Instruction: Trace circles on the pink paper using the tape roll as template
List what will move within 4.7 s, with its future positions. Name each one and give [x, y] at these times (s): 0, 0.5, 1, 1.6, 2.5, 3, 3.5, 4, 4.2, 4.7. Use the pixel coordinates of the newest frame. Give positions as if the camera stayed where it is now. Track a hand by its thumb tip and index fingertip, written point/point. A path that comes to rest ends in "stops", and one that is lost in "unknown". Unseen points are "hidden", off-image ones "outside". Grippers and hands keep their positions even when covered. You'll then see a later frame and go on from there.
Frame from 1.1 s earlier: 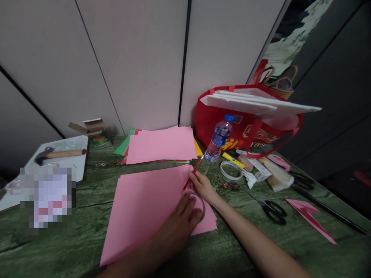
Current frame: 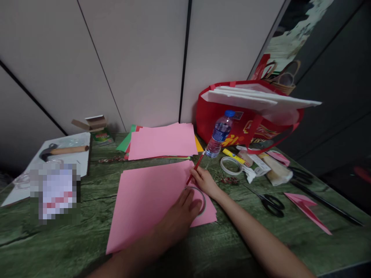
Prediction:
red pencil: [195, 168] [200, 167] [205, 170] [226, 185] [237, 205] [235, 208] [233, 236] [227, 253] [222, 252] [224, 247]
left hand: [188, 215]/[199, 203] [189, 214]/[199, 203] [191, 212]/[201, 199] [194, 209]/[200, 198] [198, 214]/[202, 203] [190, 205]/[201, 204] [193, 203]/[200, 206] stops
right hand: [190, 169]/[193, 177] [196, 167]/[198, 175] [200, 170]/[200, 177] [216, 184]/[214, 194] [231, 200]/[224, 199] [230, 202]/[224, 206] [224, 227]/[222, 231] [218, 243]/[215, 246] [214, 245]/[211, 246] [218, 241]/[213, 243]

